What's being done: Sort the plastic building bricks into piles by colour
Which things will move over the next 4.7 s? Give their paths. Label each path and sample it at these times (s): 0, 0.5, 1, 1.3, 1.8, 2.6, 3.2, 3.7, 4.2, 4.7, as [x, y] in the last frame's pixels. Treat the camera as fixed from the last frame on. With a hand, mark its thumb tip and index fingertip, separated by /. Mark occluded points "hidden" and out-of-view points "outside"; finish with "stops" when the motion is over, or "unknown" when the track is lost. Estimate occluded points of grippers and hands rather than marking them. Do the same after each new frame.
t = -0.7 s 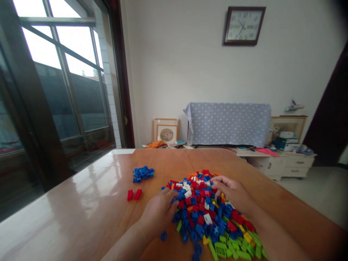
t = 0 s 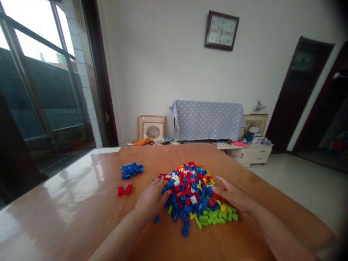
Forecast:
heap of mixed-colour building bricks: [192, 194] [189, 194] [186, 193] [186, 192] [186, 193] [184, 193] [184, 196] [183, 194] [185, 193] [186, 192]
handful of red and green bricks: [220, 204] [213, 203] [212, 192] [211, 189] [211, 186] [200, 174] [182, 171] hidden hidden hidden
left hand: [169, 191]/[171, 185] [175, 198]/[175, 188] stops
right hand: [215, 187]/[215, 176] [211, 223]/[210, 190] [208, 198]/[207, 184] [207, 192]/[206, 183] [207, 189]/[206, 182] [198, 176]/[196, 172] [180, 172]/[178, 165] [205, 167]/[202, 166] unknown

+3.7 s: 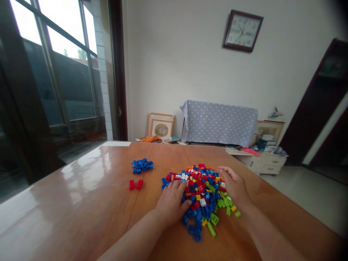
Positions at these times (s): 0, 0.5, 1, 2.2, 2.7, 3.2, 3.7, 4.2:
handful of mixed bricks: [228, 204] [228, 201] [227, 198] [228, 202] [229, 200] [213, 174] [195, 167] hidden

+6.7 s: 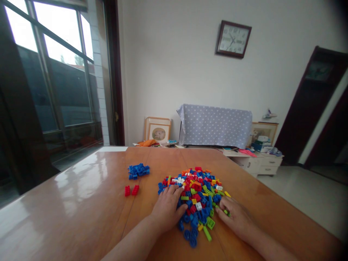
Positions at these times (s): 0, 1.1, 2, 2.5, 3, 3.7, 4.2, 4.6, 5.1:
handful of green bricks: [226, 212] [225, 212] [206, 182] hidden hidden hidden hidden hidden hidden
yellow brick: [227, 194] [227, 194] [227, 194] [227, 194] [227, 194] [226, 193] [224, 188] hidden hidden
left hand: [186, 207]/[185, 190] [185, 207]/[186, 190] [186, 207]/[185, 190] [186, 208]/[185, 190] [186, 207]/[185, 190] [186, 207]/[185, 191] [186, 205]/[185, 190] [185, 201]/[179, 183] [188, 204]/[184, 186]
right hand: [219, 209]/[224, 213] [221, 210]/[223, 212] [204, 175]/[206, 178] [203, 162]/[201, 169] [226, 201]/[234, 208] [230, 194]/[230, 199] [225, 191]/[226, 196] [201, 192]/[202, 183] [194, 180]/[193, 176]

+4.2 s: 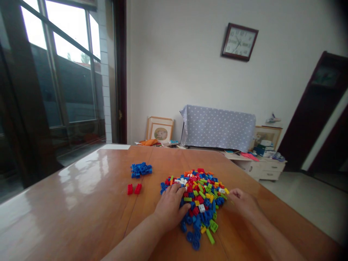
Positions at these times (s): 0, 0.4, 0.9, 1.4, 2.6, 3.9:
left hand: [189, 206]/[188, 190] [188, 202]/[182, 184] [191, 205]/[187, 187] [188, 203]/[183, 184] [174, 188]/[175, 182] [175, 187]/[177, 185]
right hand: [228, 194]/[229, 198] [204, 194]/[205, 184] [197, 182]/[196, 177] [197, 185]/[191, 179] [213, 179]/[209, 176] [217, 177]/[212, 172]

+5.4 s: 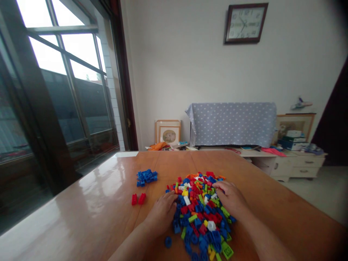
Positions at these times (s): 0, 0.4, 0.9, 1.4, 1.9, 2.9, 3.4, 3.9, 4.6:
red brick: hidden [173, 191] [169, 195] [144, 197] hidden [136, 202] stops
left hand: [176, 204]/[180, 197] [179, 205]/[183, 200] [171, 197]/[174, 194] [147, 196]/[145, 191] [140, 201]/[143, 199] [196, 168]/[194, 173] [204, 172]/[200, 179] [217, 173]/[214, 172] [218, 187]/[223, 183]
right hand: [218, 189]/[212, 188] [218, 189]/[213, 187] [219, 183]/[223, 194] [216, 186]/[218, 196] [215, 186]/[219, 196] [232, 174]/[226, 176] [236, 174]/[230, 176] [240, 174]/[234, 174] [234, 175]/[229, 176]

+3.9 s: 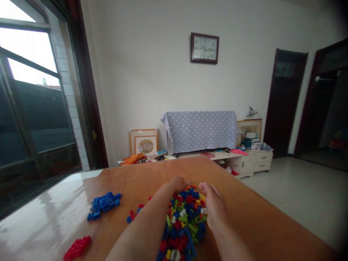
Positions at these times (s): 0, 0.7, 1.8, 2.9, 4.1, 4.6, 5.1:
red brick: hidden [186, 196] [163, 216] [143, 213] outside stops
red brick: hidden hidden hidden [168, 215] [134, 258] hidden hidden
left hand: [188, 184]/[186, 183] [185, 203]/[191, 197] [167, 216]/[168, 206] [149, 213]/[151, 209] outside/[143, 257] unknown
right hand: [205, 184]/[200, 185] [199, 186]/[196, 187] [168, 216]/[164, 216] [168, 219]/[166, 214] [140, 252]/[146, 259] [156, 229]/[159, 238] [159, 226]/[162, 236]

